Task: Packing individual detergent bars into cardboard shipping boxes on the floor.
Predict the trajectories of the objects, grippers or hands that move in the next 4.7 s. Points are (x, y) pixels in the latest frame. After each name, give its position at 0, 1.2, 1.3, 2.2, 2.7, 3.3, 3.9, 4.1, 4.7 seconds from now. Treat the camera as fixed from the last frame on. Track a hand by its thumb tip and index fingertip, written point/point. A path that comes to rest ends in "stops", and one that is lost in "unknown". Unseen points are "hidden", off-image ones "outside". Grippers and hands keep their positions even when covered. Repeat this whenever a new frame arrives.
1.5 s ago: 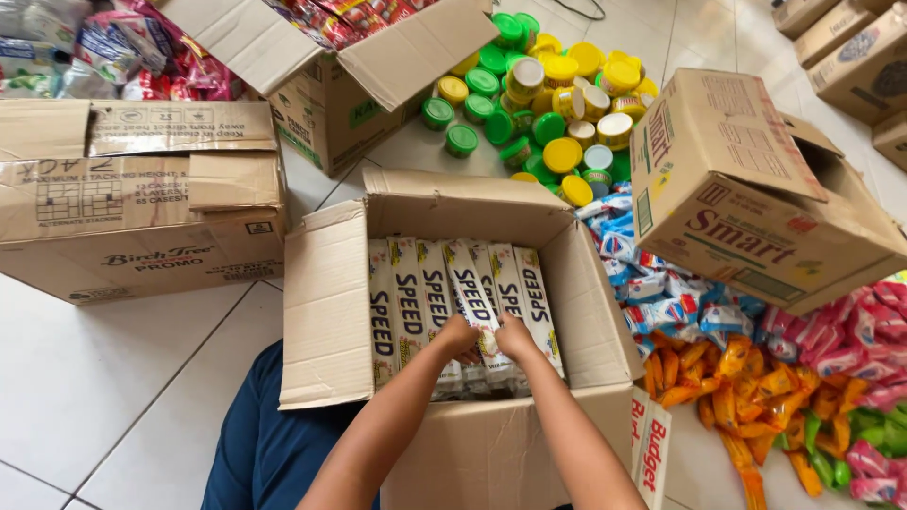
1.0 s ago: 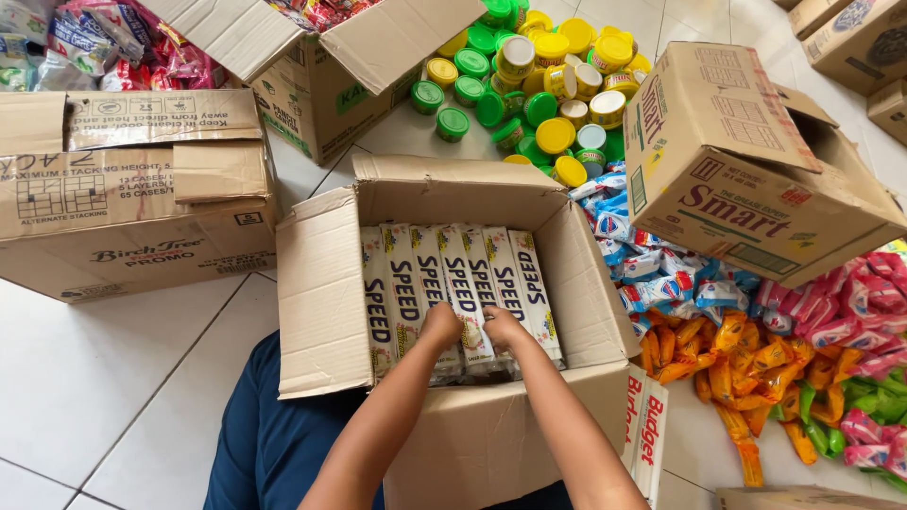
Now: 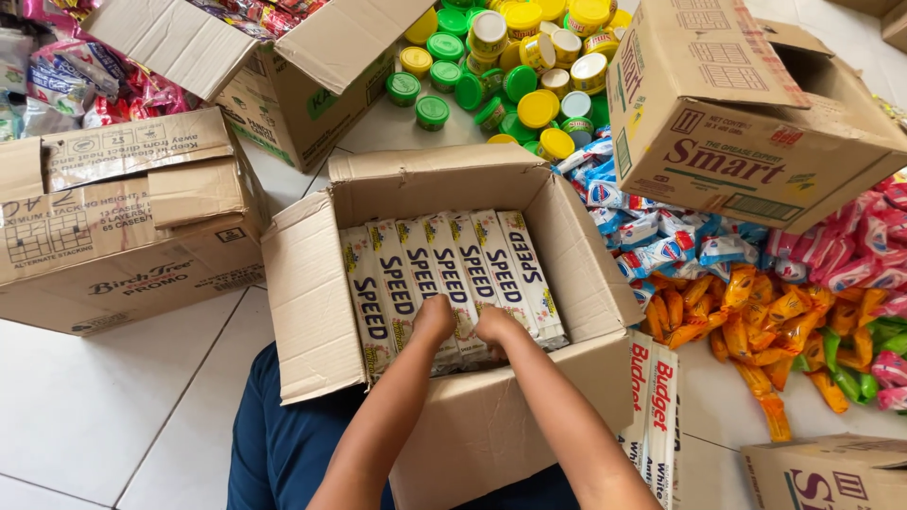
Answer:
white SPEED detergent bar: (676, 422) (676, 422) (676, 423) (682, 429) (677, 433) (713, 413) (638, 326) (587, 305) (502, 285)
left hand: (445, 313)/(446, 311) (655, 355)/(652, 342) (688, 381)/(685, 369) (700, 452)/(684, 456) (698, 468)/(691, 470) (702, 476)/(692, 466) (656, 385)/(651, 384) (613, 350)/(606, 356) (522, 309)/(515, 323)
right hand: (483, 326)/(483, 322) (670, 382)/(667, 367) (703, 403)/(699, 388) (681, 454)/(702, 455) (687, 463)/(690, 468) (723, 473)/(719, 470) (674, 382)/(664, 368) (632, 350)/(616, 333) (527, 305)/(519, 301)

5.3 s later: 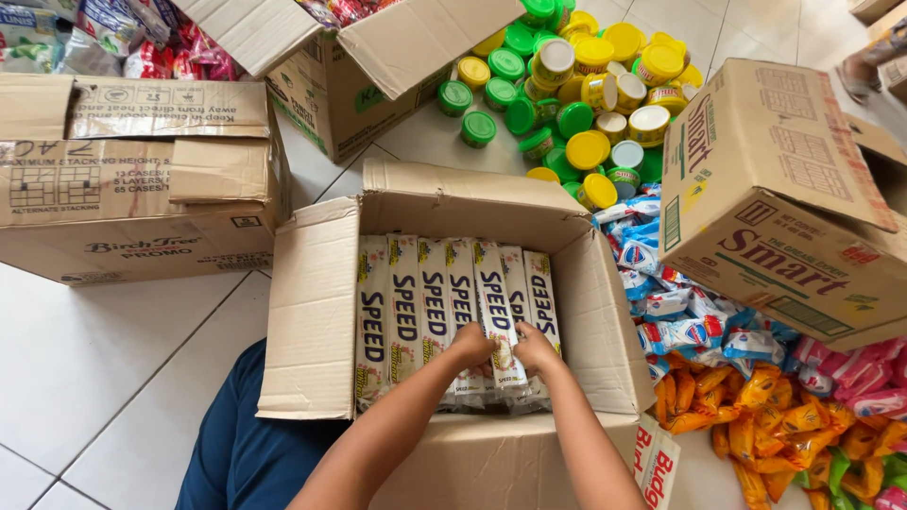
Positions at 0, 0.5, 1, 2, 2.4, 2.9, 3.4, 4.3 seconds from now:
left hand: (500, 343)/(491, 353) (491, 333)/(478, 329) (480, 343)/(475, 331) (520, 340)/(509, 334) (673, 436)/(677, 436) outside outside outside
right hand: (512, 351)/(507, 331) (506, 343)/(507, 321) (508, 343)/(506, 323) (569, 351)/(567, 329) (710, 492)/(705, 473) outside outside outside

